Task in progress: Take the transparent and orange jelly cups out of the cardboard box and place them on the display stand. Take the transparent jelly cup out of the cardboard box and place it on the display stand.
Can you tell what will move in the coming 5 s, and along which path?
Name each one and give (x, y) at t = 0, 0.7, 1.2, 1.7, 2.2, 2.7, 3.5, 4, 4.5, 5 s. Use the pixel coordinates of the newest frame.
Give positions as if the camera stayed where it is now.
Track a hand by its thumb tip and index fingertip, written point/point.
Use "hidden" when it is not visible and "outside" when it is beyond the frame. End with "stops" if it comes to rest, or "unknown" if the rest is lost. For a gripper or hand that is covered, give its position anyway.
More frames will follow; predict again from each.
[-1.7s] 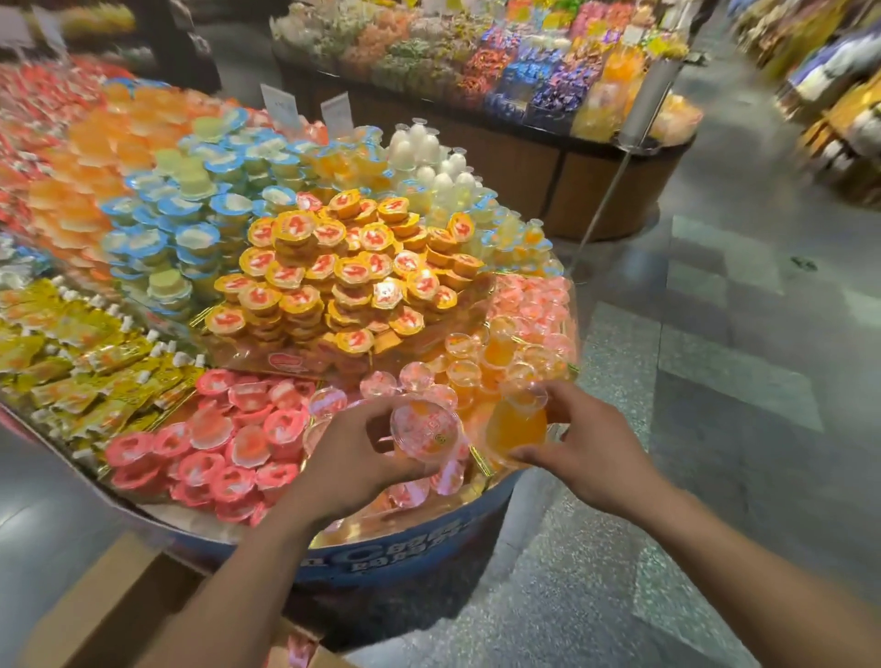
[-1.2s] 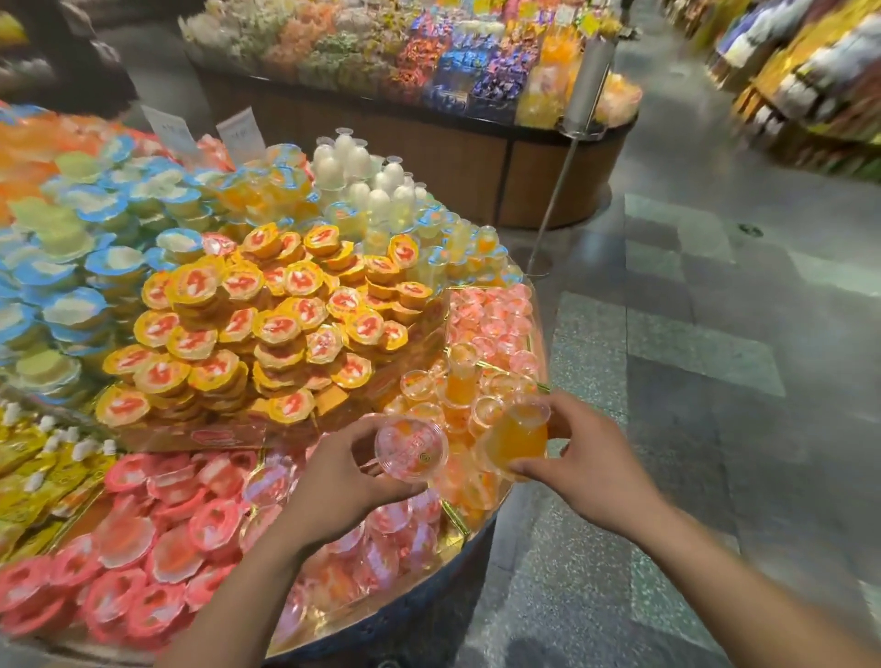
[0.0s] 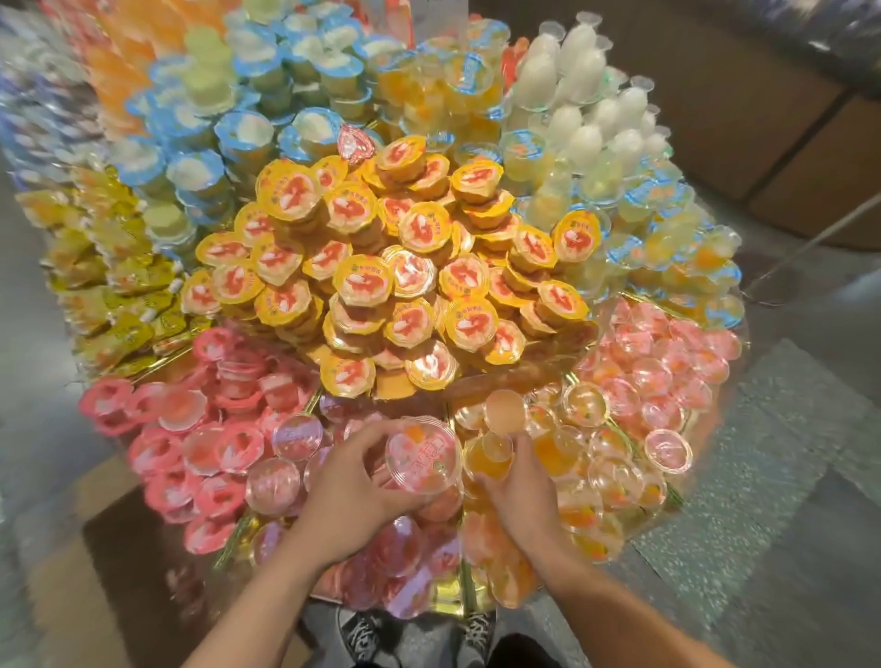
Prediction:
transparent jelly cup with pink printed lid: (421, 456) (403, 441) (389, 487) (410, 455) (415, 439) (410, 440) (403, 446) stops
left hand: (437, 500)/(419, 427) (420, 489)/(403, 427) (417, 544)/(391, 462) (344, 543)/(307, 448) (313, 538)/(305, 480) (287, 521)/(283, 470) (238, 516)/(252, 440) (151, 597)/(103, 489) outside outside
right hand: (475, 475)/(506, 437) (508, 473)/(510, 466) (421, 478)/(376, 523) (408, 459)/(429, 440) (409, 453)/(429, 419) (398, 453)/(434, 413) (338, 461)/(384, 400) (178, 572)/(250, 434) outside/(6, 555) outside

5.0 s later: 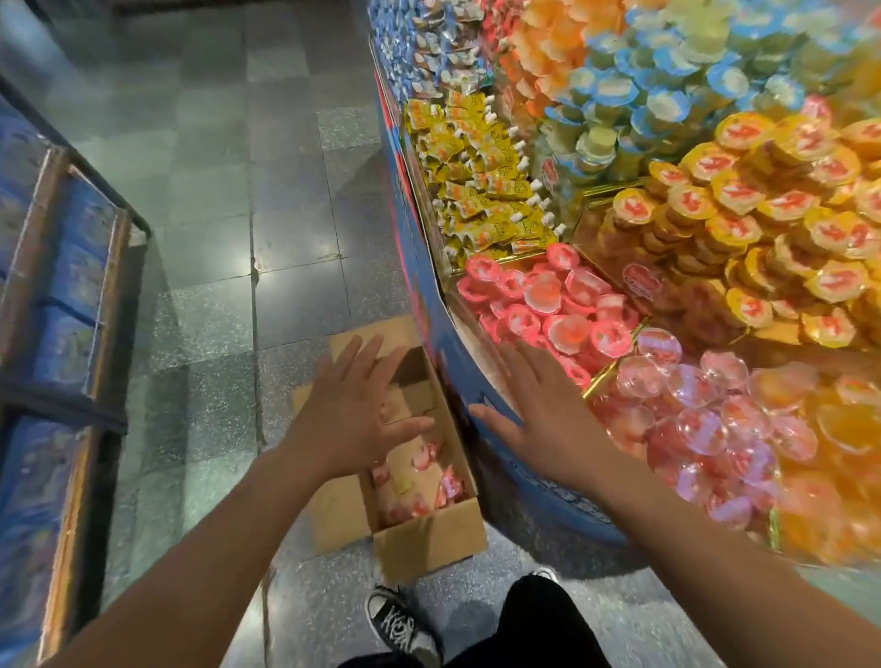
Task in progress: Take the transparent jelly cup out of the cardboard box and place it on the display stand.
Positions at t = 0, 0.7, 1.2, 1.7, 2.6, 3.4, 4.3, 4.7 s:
transparent jelly cup with red fruit: hidden (418, 457) (418, 457) (418, 457) (419, 458) (387, 435) (381, 418) (384, 401)
transparent jelly cup with red fruit: hidden (429, 448) (429, 448) (429, 448) (429, 448) (425, 447) (413, 418) (420, 390)
left hand: (432, 420)/(402, 342) (397, 393)/(383, 353) (394, 424)/(388, 391) (413, 452)/(414, 423) (420, 460)/(418, 455) (386, 432)/(388, 421) (381, 414)/(380, 405) (382, 396)/(384, 383)
right hand: (471, 406)/(502, 346) (417, 391)/(439, 354) (407, 417)/(421, 393) (418, 435)/(424, 413) (431, 437)/(437, 415) (416, 449)/(424, 439) (405, 420)/(414, 409) (410, 394)/(420, 381)

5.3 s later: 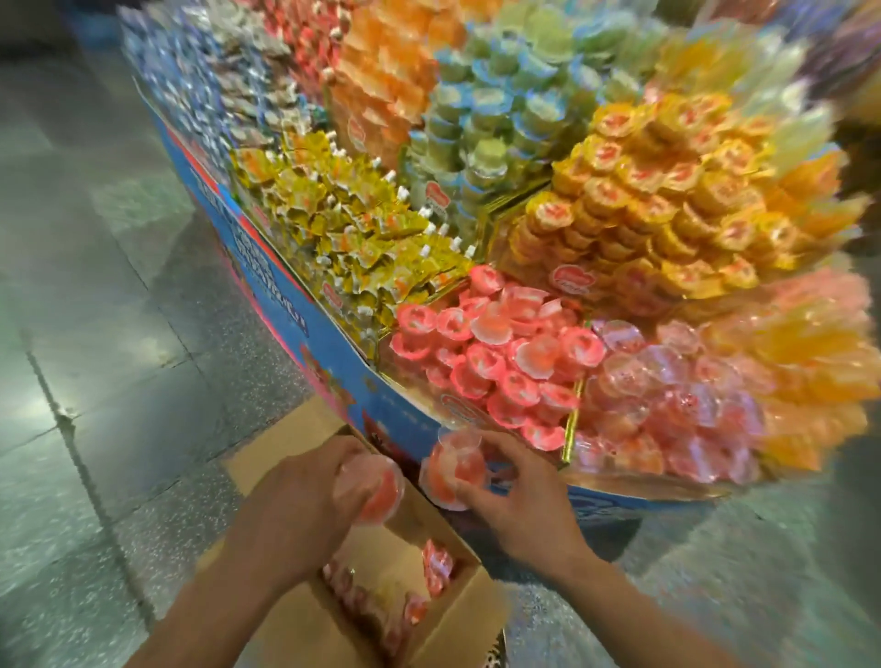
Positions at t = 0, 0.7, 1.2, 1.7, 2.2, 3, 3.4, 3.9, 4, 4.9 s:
transparent jelly cup with red fruit: (370, 488) (665, 447) (745, 408) (707, 346) (694, 343) (682, 354) stops
transparent jelly cup with red fruit: (454, 471) (778, 463) (816, 416) (752, 370) (723, 380) (723, 377) (734, 369) stops
left hand: (372, 483)/(368, 445) (699, 429)/(657, 394) (788, 389)/(734, 367) (737, 340)/(716, 316) (709, 336)/(700, 315) (705, 341)/(685, 333) (712, 344)/(687, 321) (725, 358)/(686, 310) (730, 354)/(690, 303) (745, 449)/(653, 377)
right hand: (449, 487)/(460, 447) (812, 479)/(818, 433) (844, 419)/(848, 393) (758, 366)/(775, 343) (738, 375)/(752, 356) (738, 373)/(756, 345) (747, 367)/(767, 335) (795, 355)/(811, 312) (800, 350)/(816, 303) (838, 425)/(761, 357)

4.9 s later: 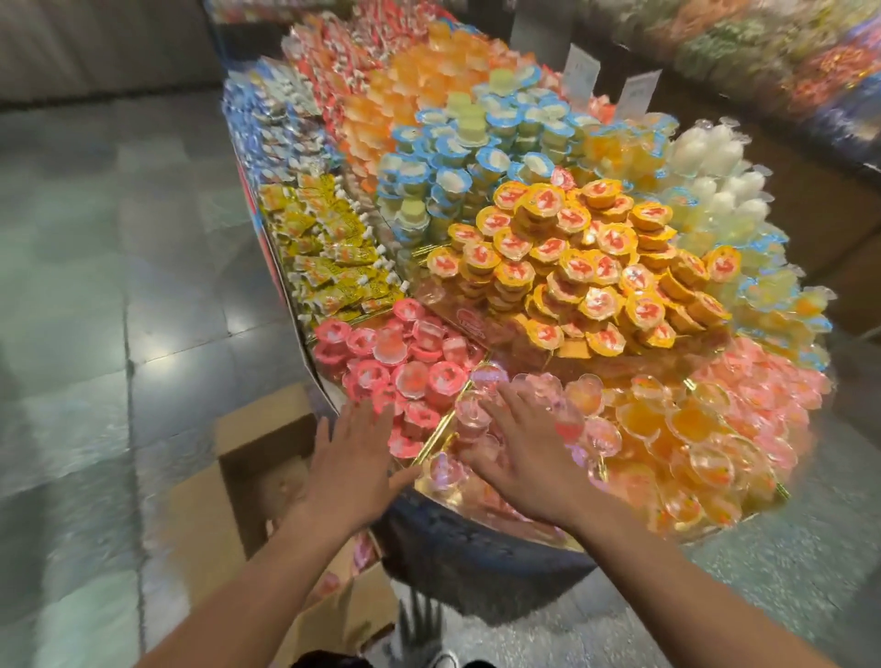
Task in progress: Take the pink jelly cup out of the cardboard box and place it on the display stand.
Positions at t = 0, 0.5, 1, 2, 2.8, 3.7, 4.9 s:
pink jelly cup: hidden hidden hidden (350, 541) (350, 541) (349, 550) (293, 516)
left hand: (425, 460)/(391, 396) (282, 471)/(261, 410) (199, 466)/(209, 414) (294, 505)/(290, 477) (298, 512)/(294, 483) (295, 510)/(292, 484) (293, 516)/(298, 517)
right hand: (461, 449)/(478, 398) (304, 454)/(345, 397) (221, 468)/(279, 428) (311, 520)/(328, 493) (334, 543)/(355, 522) (354, 551)/(355, 551) (299, 511)/(302, 503)

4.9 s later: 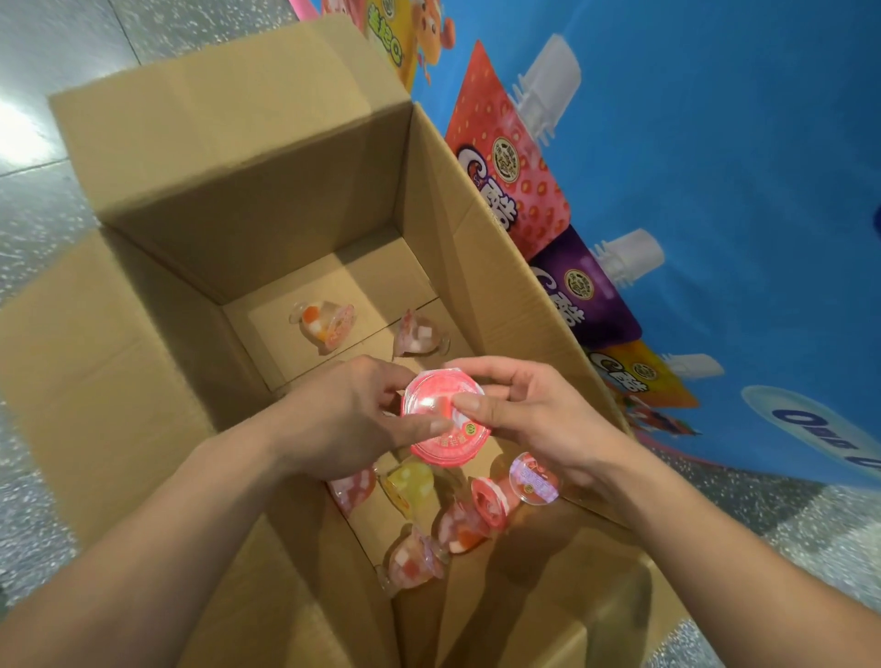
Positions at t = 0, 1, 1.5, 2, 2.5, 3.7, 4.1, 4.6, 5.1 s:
pink jelly cup: (446, 416) (427, 390) (405, 380) (417, 354) (570, 266) hidden hidden hidden hidden
pink jelly cup: (490, 501) (487, 495) (482, 478) (514, 380) (693, 283) hidden hidden hidden hidden
left hand: (457, 420)/(451, 415) (436, 381)/(432, 381) (416, 364)/(407, 382) (425, 335)/(422, 344) (543, 267)/(552, 302) unknown
right hand: (463, 400)/(442, 370) (491, 489)/(505, 480) (489, 483)/(484, 473) (526, 383)/(496, 367) (780, 278)/(595, 282) unknown

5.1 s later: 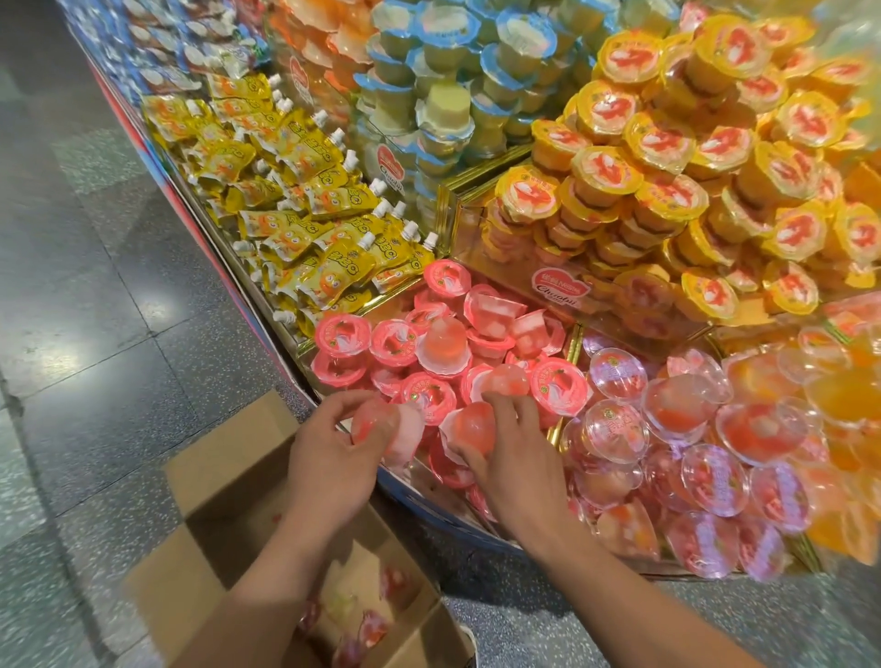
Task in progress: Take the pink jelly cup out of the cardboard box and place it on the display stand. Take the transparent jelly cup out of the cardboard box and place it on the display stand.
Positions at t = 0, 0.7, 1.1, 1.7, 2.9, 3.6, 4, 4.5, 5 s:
pink jelly cup: (387, 430) (438, 393) (440, 392) (407, 401) hidden hidden hidden hidden hidden
left hand: (391, 410)/(379, 395) (435, 382)/(437, 358) (452, 392)/(441, 351) (332, 462)/(313, 379) (291, 563)/(279, 522) (301, 565)/(294, 522) (296, 562)/(287, 521) (294, 569)/(288, 529) (291, 573)/(286, 534)
right hand: (455, 446)/(485, 398) (462, 439)/(500, 392) (481, 434)/(511, 383) (366, 531)/(403, 432) (314, 591)/(325, 538) (364, 585)/(380, 559) (383, 563)/(397, 576) (382, 584)/(390, 593) (371, 577)/(383, 584)

